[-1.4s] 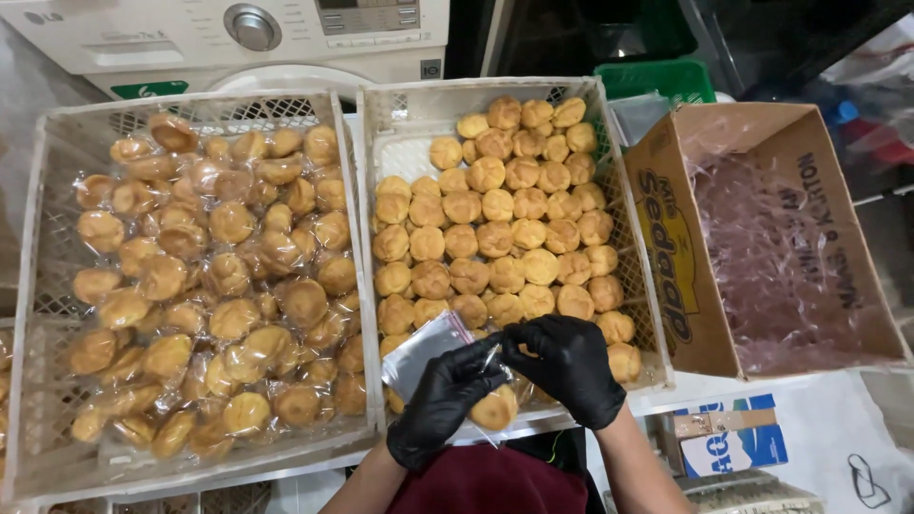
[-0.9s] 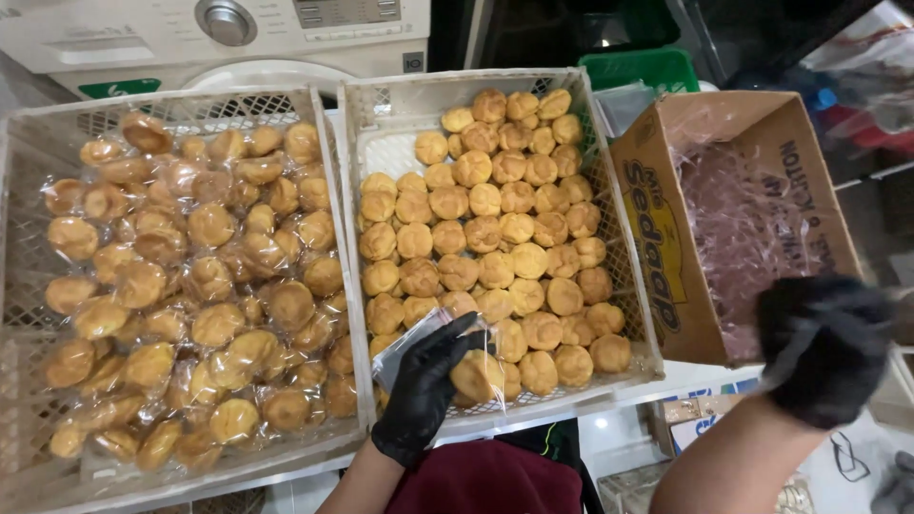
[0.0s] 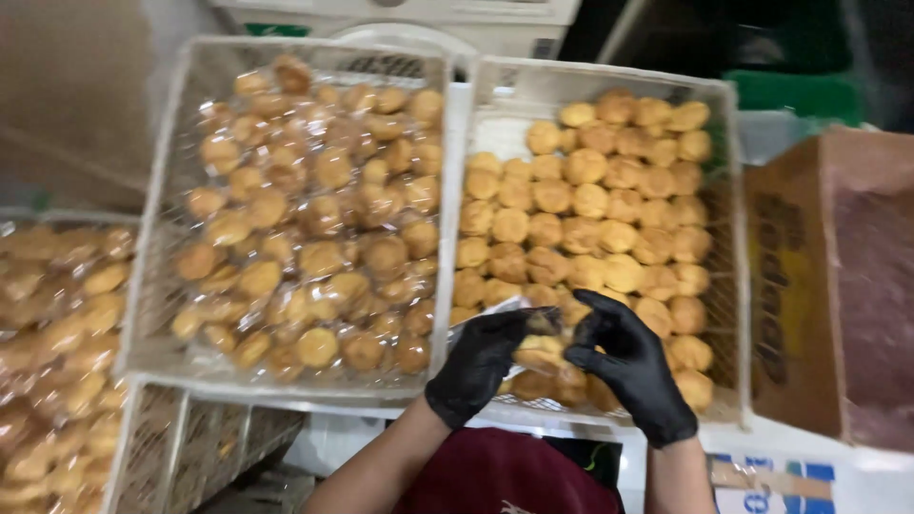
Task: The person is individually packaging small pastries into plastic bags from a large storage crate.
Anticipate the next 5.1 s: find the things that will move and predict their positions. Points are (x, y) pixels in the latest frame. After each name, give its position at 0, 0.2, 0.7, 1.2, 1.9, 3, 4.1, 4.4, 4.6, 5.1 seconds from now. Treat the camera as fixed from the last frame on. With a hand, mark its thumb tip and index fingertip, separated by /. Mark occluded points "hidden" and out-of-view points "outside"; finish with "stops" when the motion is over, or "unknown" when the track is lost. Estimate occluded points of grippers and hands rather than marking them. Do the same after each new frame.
round golden pastry: (543, 137) (543, 137) (543, 137) (543, 137) (524, 140) (558, 319) (525, 365) (534, 371) (548, 384) (554, 375)
small clear plastic bag: (498, 335) (498, 335) (498, 335) (522, 345) (520, 344) (540, 354) (527, 363) (535, 367) (553, 379) (564, 369)
left hand: (521, 333)/(533, 309) (509, 334)/(531, 317) (417, 356)/(409, 294) (508, 332)/(503, 314) (511, 311)/(513, 302) (530, 332)/(539, 313) (554, 380)/(554, 335) (548, 353)/(550, 310) (559, 361)/(564, 320) (560, 349)/(571, 308)
right hand: (566, 357)/(575, 302) (564, 344)/(541, 329) (534, 336)/(532, 337) (543, 147)/(546, 106) (526, 154)/(516, 119) (570, 304)/(578, 300) (552, 371)/(544, 365) (552, 327)/(558, 311) (572, 331)/(571, 332) (902, 305)/(907, 287)

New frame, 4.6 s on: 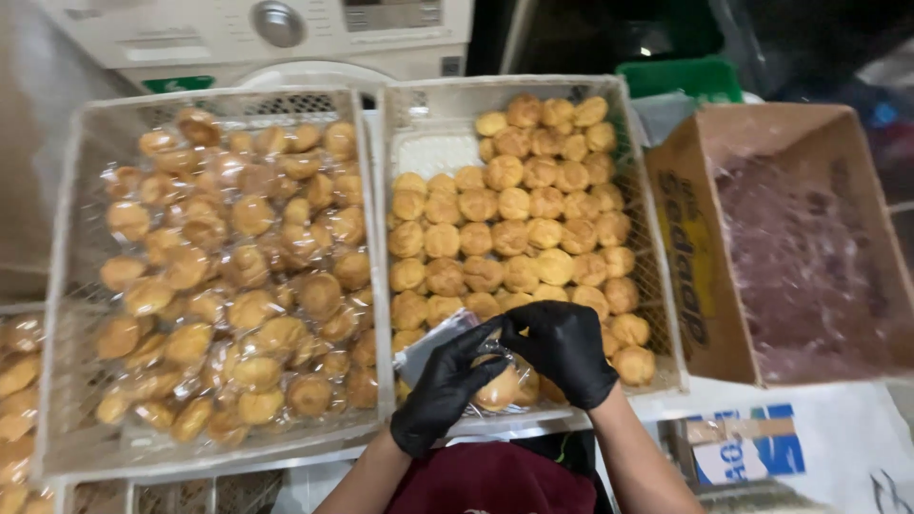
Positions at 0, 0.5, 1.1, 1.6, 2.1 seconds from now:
round golden pastry: (496, 385) (501, 375) (481, 359) (426, 412) hidden
small clear plastic bag: (498, 380) (502, 369) (488, 359) (436, 410) hidden
left hand: (503, 360)/(504, 319) (500, 349)/(506, 307) (475, 325)/(490, 307) (409, 392)/(418, 350) (468, 353)/(457, 307)
right hand: (512, 329)/(510, 330) (789, 251)/(792, 235) (507, 364)/(530, 344) (487, 381)/(480, 397) (506, 150)/(508, 146)

